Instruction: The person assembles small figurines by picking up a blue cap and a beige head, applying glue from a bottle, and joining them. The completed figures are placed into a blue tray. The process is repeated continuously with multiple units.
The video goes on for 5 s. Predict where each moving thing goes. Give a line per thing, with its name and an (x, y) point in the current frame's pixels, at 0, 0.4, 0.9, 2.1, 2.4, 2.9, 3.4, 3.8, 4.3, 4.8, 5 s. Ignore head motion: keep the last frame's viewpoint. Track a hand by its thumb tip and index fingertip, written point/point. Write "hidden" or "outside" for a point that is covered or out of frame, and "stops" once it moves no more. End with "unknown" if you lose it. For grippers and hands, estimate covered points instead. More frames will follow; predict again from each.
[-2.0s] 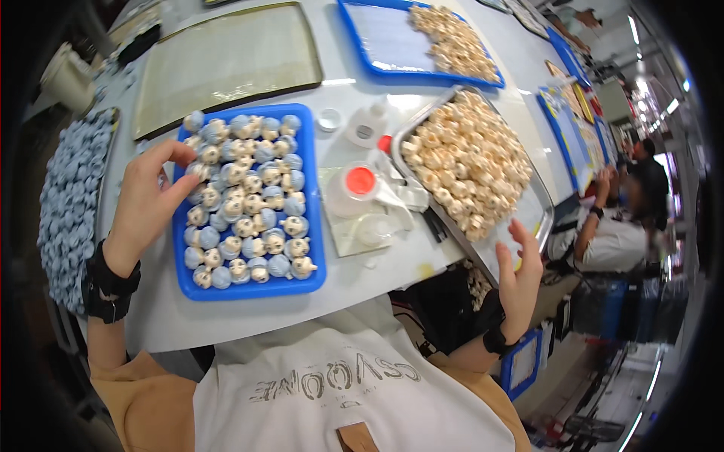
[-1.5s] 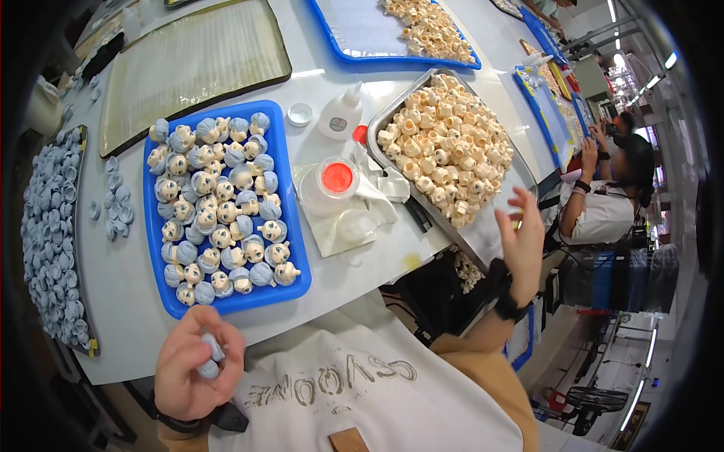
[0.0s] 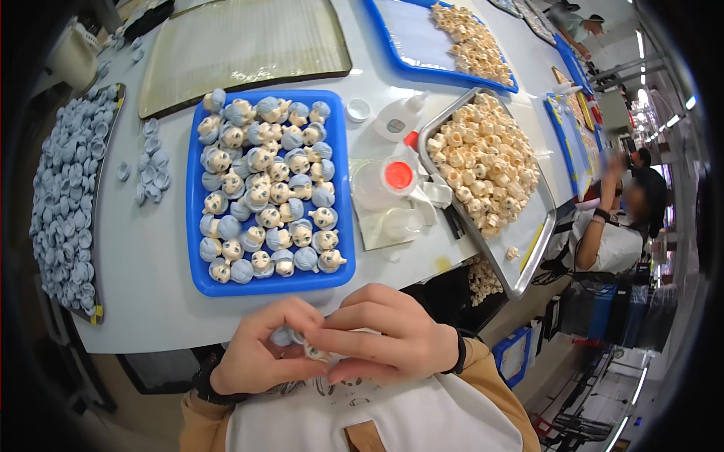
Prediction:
beige doll head: (318, 351) (335, 341) (342, 336) (424, 227) (428, 227) (347, 319) (340, 324) (338, 320) (339, 312) (349, 299) (358, 305)
blue cap: (299, 336) (310, 329) (311, 324) (308, 308) (315, 309) (328, 316) (324, 321) (324, 317) (325, 310) (348, 310) (355, 313)
blue cap: (281, 336) (289, 333) (289, 332) (273, 319) (275, 321) (277, 326) (275, 330) (280, 326) (278, 322) (292, 317) (298, 323)
left hand: (325, 371)/(318, 339) (331, 366)/(331, 326) (320, 348)/(334, 316) (297, 327)/(311, 286) (305, 324)/(311, 286) (326, 334)/(325, 294) (320, 332)/(319, 306) (318, 323)/(319, 306) (313, 309)/(313, 307) (336, 302)/(326, 313) (344, 312)/(344, 311)
right hand: (336, 372)/(322, 337) (333, 357)/(325, 329) (352, 348)/(343, 324) (427, 238)/(434, 220) (429, 241)/(440, 221) (354, 334)/(348, 307) (337, 350)/(335, 305) (337, 353)/(335, 306) (331, 346)/(335, 292) (328, 322)/(340, 288) (336, 331)/(345, 293)

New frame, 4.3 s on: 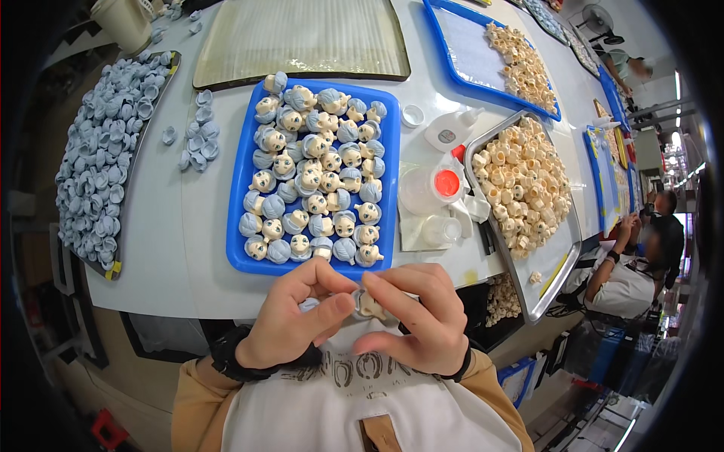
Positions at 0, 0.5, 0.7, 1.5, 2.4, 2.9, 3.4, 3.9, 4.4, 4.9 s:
beige doll head: (371, 304) (381, 294) (389, 301) hidden hidden hidden hidden hidden hidden hidden
beige doll head: (535, 277) (535, 277) (535, 277) (535, 277) (367, 320) (462, 235) (457, 234) (470, 242) (381, 314) (375, 301)
blue cap: (358, 301) (378, 305) (385, 309) hidden hidden hidden hidden hidden hidden hidden
blue cap: (309, 305) (322, 303) (328, 310) (274, 153) (354, 328) (352, 317) (352, 313) (357, 311) (363, 310) (369, 312)
left hand: (347, 298)/(345, 296) (369, 294)/(356, 304) (376, 305)/(373, 305) (299, 168)/(318, 127) (341, 332)/(372, 309) (333, 318)/(357, 296) (343, 332)/(347, 284) (347, 329)/(352, 289) (354, 331)/(358, 283) (358, 303)/(362, 264)
right hand: (356, 337)/(372, 284) (356, 314)/(374, 282) (363, 323)/(379, 287) (543, 284)/(553, 269) (371, 336)/(365, 312) (465, 247)/(470, 224) (458, 244)/(468, 228) (459, 257)/(482, 240) (378, 332)/(388, 303) (360, 322)/(372, 279)

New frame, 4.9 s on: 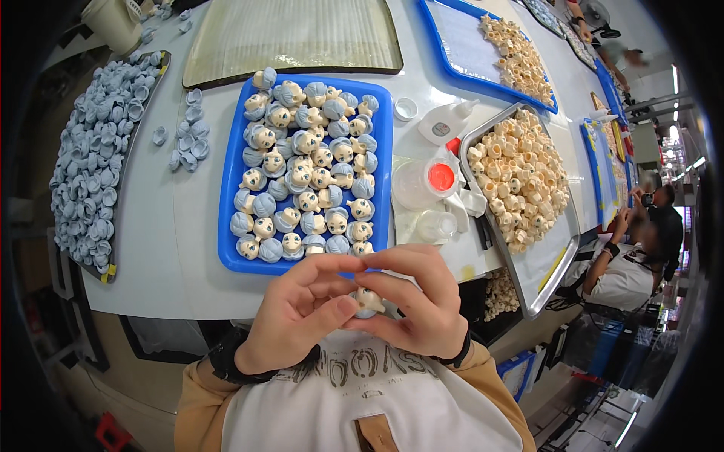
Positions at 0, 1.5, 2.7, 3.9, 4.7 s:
beige doll head: hidden hidden hidden (538, 266) (360, 318)
bunch of blue caps: (189, 146) (202, 136) (139, 225) (295, 312) (326, 319)
left hand: (352, 303)/(356, 262) (210, 152)/(192, 102) (122, 184)/(158, 185) (316, 313)/(338, 294) (359, 338)/(352, 300)
right hand: (354, 321)/(365, 278) (447, 307)/(443, 292) (521, 269)/(533, 249) (539, 269)/(544, 263) (360, 334)/(363, 306)

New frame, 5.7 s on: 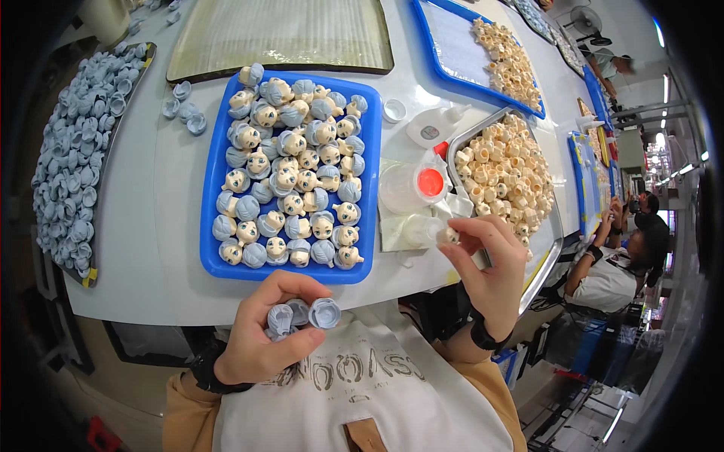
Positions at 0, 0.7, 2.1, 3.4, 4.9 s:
beige doll head: (448, 236) (442, 238) (349, 317) hidden hidden
beige doll head: (528, 254) (528, 254) (528, 254) (528, 254) (444, 233)
left hand: (321, 335)/(320, 291) (319, 337)/(320, 289) (343, 333)/(334, 266) (328, 139)/(317, 121) (315, 327)/(328, 289)
right hand: (448, 246)/(457, 226) (440, 249)/(455, 234) (346, 346)/(346, 296) (529, 272)/(540, 249) (445, 244)/(453, 223)

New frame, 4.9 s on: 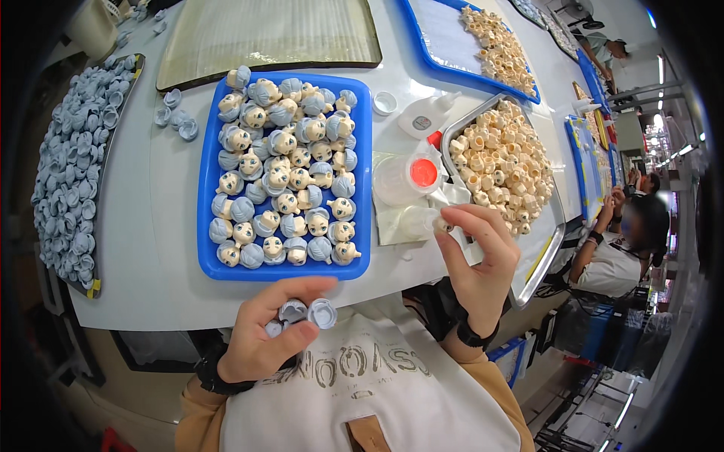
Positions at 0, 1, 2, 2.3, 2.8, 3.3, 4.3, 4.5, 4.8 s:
beige doll head: (442, 224) (439, 229) (345, 316) (359, 312) (342, 281) hidden hidden hidden hidden
beige doll head: hidden hidden hidden hidden hidden hidden (373, 310) (386, 310) (455, 235)
bunch of blue caps: (296, 315) (295, 316) (296, 314) (290, 303) (278, 280) (298, 295) (329, 317) (302, 321) (301, 319)
left hand: (315, 325)/(327, 287) (331, 338)/(317, 297) (325, 316)/(336, 311) (336, 314)/(341, 332) (334, 290)/(325, 280) (310, 134)/(312, 104) (321, 323)/(346, 280) (323, 327)/(340, 280) (317, 324)/(335, 289)
right hand: (444, 236)/(450, 214) (444, 242)/(456, 227) (338, 349)/(340, 292) (331, 343)/(349, 292) (372, 380)/(381, 239) (530, 259)/(545, 236) (380, 331)/(361, 330) (394, 321)/(377, 316) (456, 246)/(462, 222)

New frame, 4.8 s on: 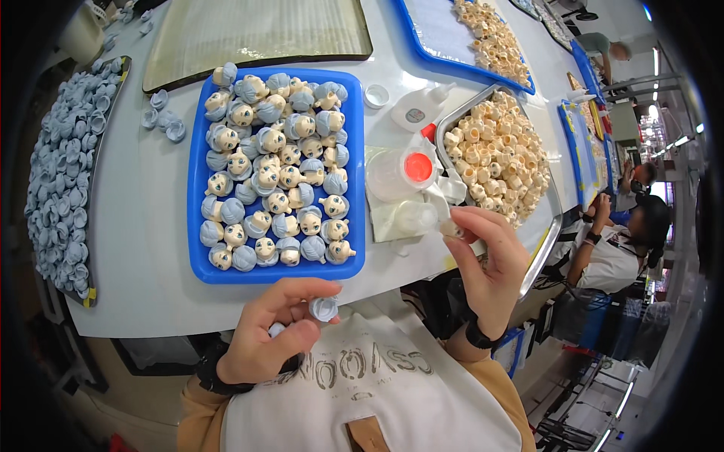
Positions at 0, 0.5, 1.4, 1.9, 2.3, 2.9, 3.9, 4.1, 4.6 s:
beige doll head: (451, 229) (433, 220) (446, 236) (348, 320) (342, 314) (312, 328) hidden hidden hidden
bunch of blue caps: (296, 321) (292, 328) (293, 324) (282, 329) (287, 331) (252, 332) (219, 340) (235, 341) (276, 343)
white glue bottle: (420, 108) (420, 108) (420, 108) (420, 108) (420, 108) (420, 108) (420, 108) (413, 108) (503, 239)
left hand: (312, 325)/(330, 289) (318, 337)/(337, 299) (329, 334)/(333, 291) (325, 331)/(334, 290) (324, 319)/(329, 265) (303, 354)/(304, 312) (208, 317)/(226, 316) (218, 323)/(235, 326) (273, 354)/(301, 336)
right hand: (452, 241)/(458, 217) (437, 229)/(439, 206) (437, 256)/(455, 231) (360, 327)/(346, 308) (333, 337)/(333, 295) (366, 375)/(366, 303) (435, 136)/(444, 107) (423, 123)/(438, 111) (502, 248)/(506, 225)

